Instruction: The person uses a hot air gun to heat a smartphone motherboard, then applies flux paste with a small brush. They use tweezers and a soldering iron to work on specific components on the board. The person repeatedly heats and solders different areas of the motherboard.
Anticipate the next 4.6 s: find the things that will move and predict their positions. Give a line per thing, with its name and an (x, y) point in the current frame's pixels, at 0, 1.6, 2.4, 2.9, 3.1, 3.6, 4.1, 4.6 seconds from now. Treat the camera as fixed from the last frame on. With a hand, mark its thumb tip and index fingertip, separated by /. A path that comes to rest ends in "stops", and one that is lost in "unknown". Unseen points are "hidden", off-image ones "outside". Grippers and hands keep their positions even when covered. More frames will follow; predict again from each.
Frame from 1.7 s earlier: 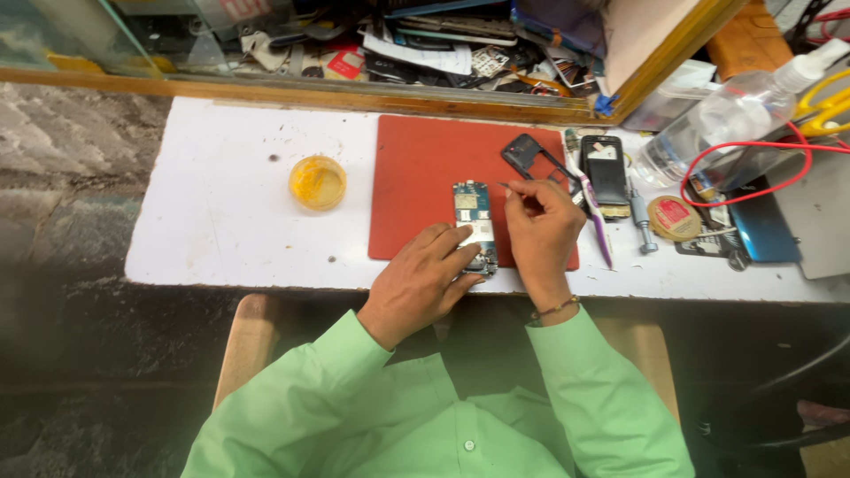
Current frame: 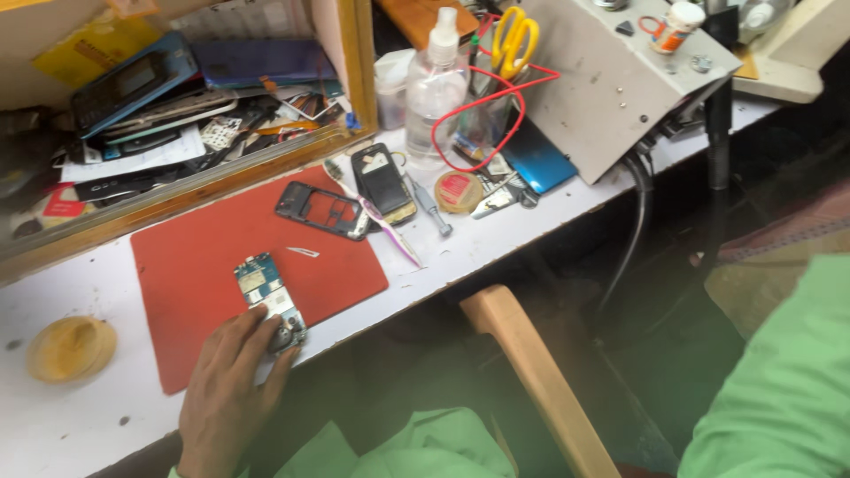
phone motherboard: (271, 301) (264, 307) (152, 351) (152, 351) (152, 351) (152, 351) (223, 324) (251, 316)
round yellow flux tub: (72, 349) (72, 349) (72, 349) (114, 336) (106, 335) (77, 351) stops
black corded soldering iron: hidden hidden (313, 295) (223, 319) (263, 285) (388, 265) (406, 274) (406, 268)
left hand: (292, 350)/(274, 319) (296, 346)/(275, 319) (175, 338)/(32, 334) (174, 338)/(77, 315) (166, 340)/(70, 324) (154, 352)/(78, 343) (318, 361)/(289, 327) (324, 356)/(301, 332)

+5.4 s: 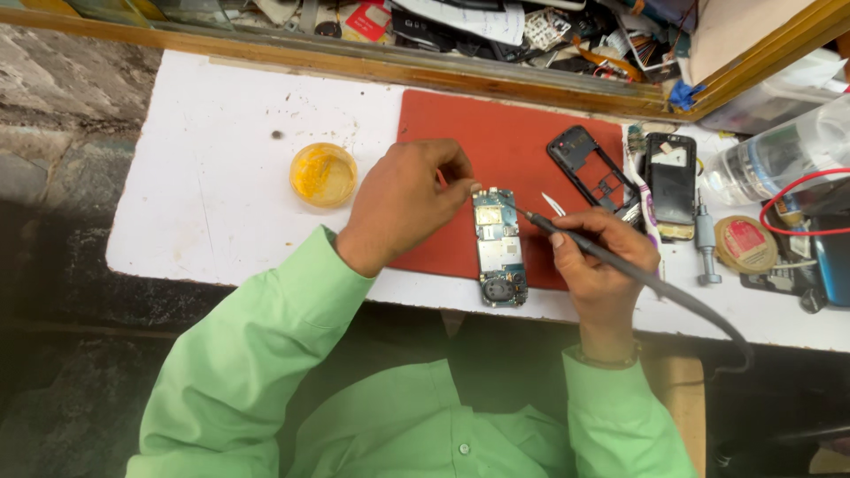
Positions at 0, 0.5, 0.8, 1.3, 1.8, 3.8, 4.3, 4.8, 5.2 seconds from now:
phone motherboard: (498, 247) (491, 246) (491, 246) (490, 229) (489, 230) (507, 237) (507, 237) (501, 234) (500, 239)
round yellow flux tub: (324, 177) (333, 165) (303, 169) stops
black corded soldering iron: (587, 246) (718, 360) (827, 420) outside outside hidden (653, 310) (533, 306) (532, 310)
long flat tapered metal tool: hidden hidden hidden hidden hidden hidden (492, 152) (493, 117) (489, 119)
left hand: (472, 196)/(460, 186) (359, 188)/(355, 161) (459, 311)/(454, 246) (459, 292)/(464, 249) (460, 296)/(464, 255) (548, 349)/(558, 284) (528, 174)/(543, 172) (503, 133)/(506, 119) (502, 139)/(503, 129)
right hand: (560, 231)/(564, 221) (715, 335)/(718, 325) (841, 389)/(839, 373) outside outside unknown

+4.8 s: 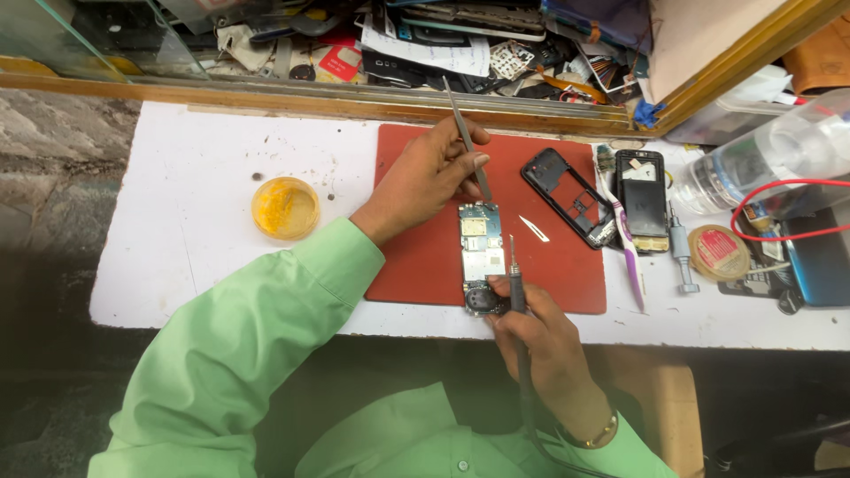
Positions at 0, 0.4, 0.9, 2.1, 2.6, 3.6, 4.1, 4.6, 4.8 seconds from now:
black corded soldering iron: (521, 325) (520, 329) (525, 331) (574, 267) (558, 273) (560, 257) (573, 256) (568, 256) (566, 255)
left hand: (479, 158)/(481, 144) (479, 164)/(479, 154) (481, 164)/(483, 149) (485, 170)/(475, 165) stops
right hand: (486, 322)/(504, 315) (480, 327)/(505, 322) (482, 330)/(508, 326) (537, 254)/(540, 232) (524, 255)/(526, 233) (527, 243)/(528, 223) (537, 240)/(538, 222) stops

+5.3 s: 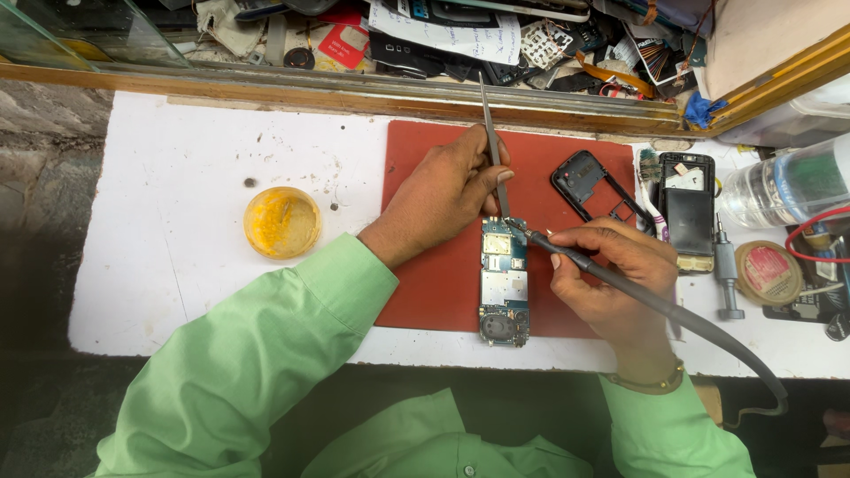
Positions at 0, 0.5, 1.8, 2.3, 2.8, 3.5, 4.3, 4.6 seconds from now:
black corded soldering iron: (595, 270) (595, 268) (598, 268) (594, 270) (596, 269) (599, 269) (610, 256) (609, 253)
right hand: (558, 252)/(560, 233) (559, 252)/(560, 233) (562, 251)/(561, 233) (556, 252)/(558, 234) (559, 252)/(560, 232) (564, 251)/(564, 232) (569, 235)/(572, 215) (568, 231)/(569, 213)

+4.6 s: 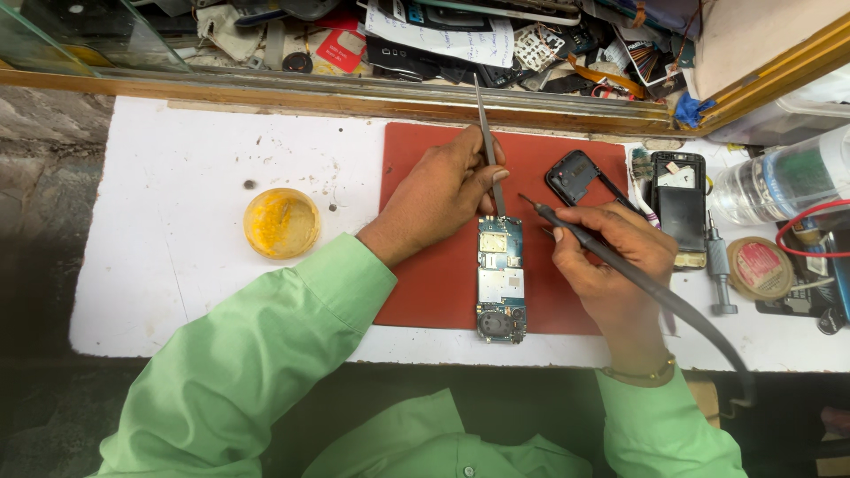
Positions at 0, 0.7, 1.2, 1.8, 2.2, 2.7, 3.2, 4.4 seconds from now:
black corded soldering iron: (604, 251) (590, 269) (589, 266) (591, 266) (592, 264) (592, 263) (592, 263) (609, 256)
right hand: (564, 230)/(565, 212) (555, 252)/(556, 233) (553, 249)/(555, 230) (553, 249)/(555, 231) (555, 248)/(555, 229) (556, 247)/(557, 229) (557, 247)/(558, 230) (569, 236)/(571, 219)

